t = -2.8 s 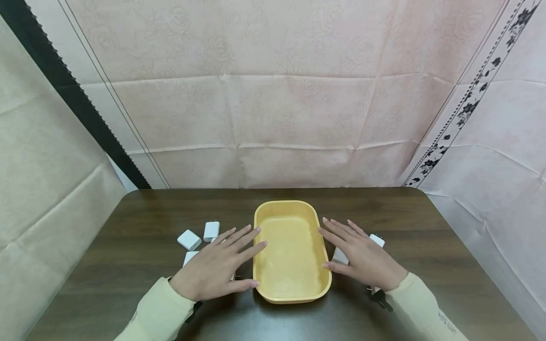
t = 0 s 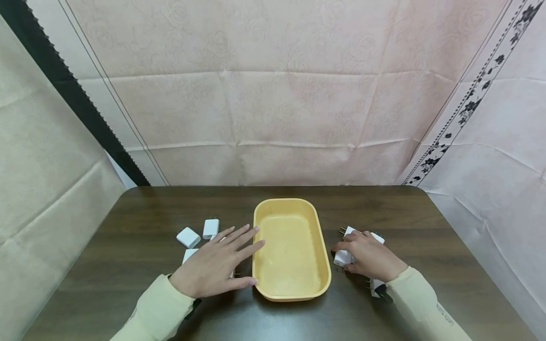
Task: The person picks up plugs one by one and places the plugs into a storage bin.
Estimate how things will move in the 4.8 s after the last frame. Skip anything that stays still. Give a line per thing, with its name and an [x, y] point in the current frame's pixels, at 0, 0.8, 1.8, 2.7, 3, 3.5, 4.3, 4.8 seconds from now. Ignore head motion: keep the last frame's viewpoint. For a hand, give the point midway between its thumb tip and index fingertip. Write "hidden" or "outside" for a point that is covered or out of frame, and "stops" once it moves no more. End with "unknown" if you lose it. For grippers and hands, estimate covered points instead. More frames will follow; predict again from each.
white plug adapter: [343, 258] [339, 244] [331, 243] [313, 258] [311, 261] [303, 269] [300, 274] [300, 275]
right hand: [339, 260] [334, 242] [326, 243] [308, 260] [306, 262] [296, 271] [294, 278] [294, 281]

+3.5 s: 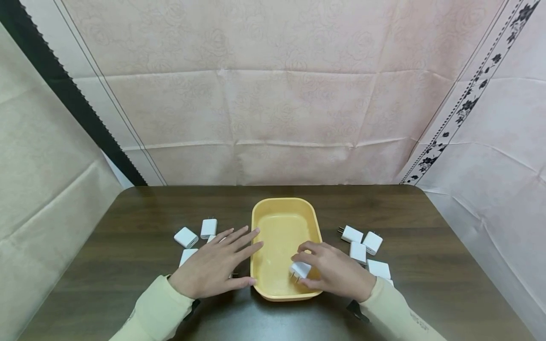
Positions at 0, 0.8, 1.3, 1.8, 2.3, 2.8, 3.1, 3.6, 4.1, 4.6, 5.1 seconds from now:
right hand: [294, 271] [292, 277] [292, 281] [292, 282] [292, 283] [292, 282] [293, 283] [295, 284] [295, 285] [294, 284] [296, 277]

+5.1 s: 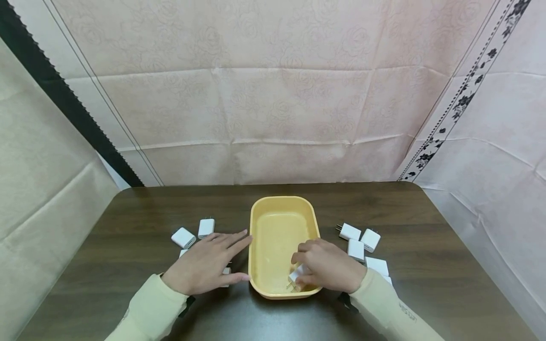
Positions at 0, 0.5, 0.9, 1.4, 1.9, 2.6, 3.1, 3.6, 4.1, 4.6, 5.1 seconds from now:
left hand: [249, 256] [236, 255] [228, 255] [226, 258] [225, 258] [222, 260] [225, 258] [229, 258] stops
right hand: [294, 276] [295, 268] [296, 263] [298, 261] [299, 258] stops

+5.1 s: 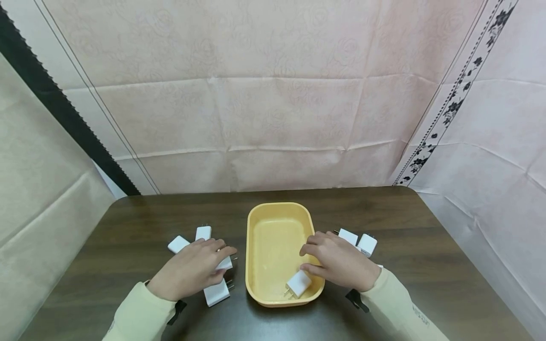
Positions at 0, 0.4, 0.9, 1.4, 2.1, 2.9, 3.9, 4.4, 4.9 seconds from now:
white plug adapter: [224, 263] [227, 264] [232, 266] [239, 268] [248, 268] [257, 269] [265, 273] [270, 275] [270, 276]
left hand: [227, 262] [229, 262] [236, 264] [242, 267] [251, 266] [260, 267] [268, 272] [272, 275] [273, 275]

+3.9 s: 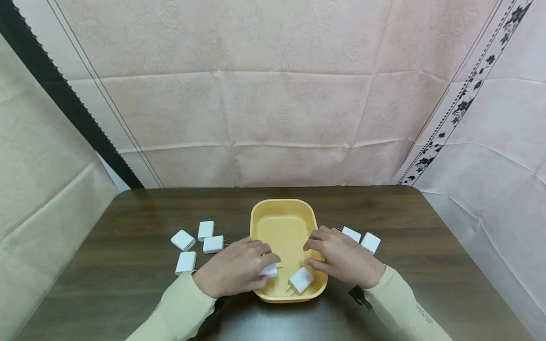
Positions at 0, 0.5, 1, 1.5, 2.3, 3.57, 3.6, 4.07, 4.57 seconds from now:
white plug adapter: [268, 270] [272, 272] [272, 273] [272, 275] [272, 276] stops
left hand: [270, 269] [275, 271] [275, 271] [276, 275] [274, 279] [272, 284] stops

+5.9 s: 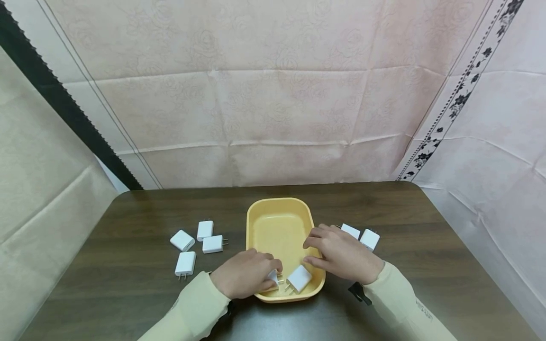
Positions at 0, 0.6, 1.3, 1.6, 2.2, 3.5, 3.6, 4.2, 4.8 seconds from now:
left hand: [276, 280] [273, 268] [261, 254] [261, 254] [261, 256] [262, 257] [261, 256] [257, 249] [256, 248]
right hand: [303, 255] [309, 247] [326, 234] [328, 234] [334, 234] [344, 232] [344, 233] [344, 244] [347, 251]

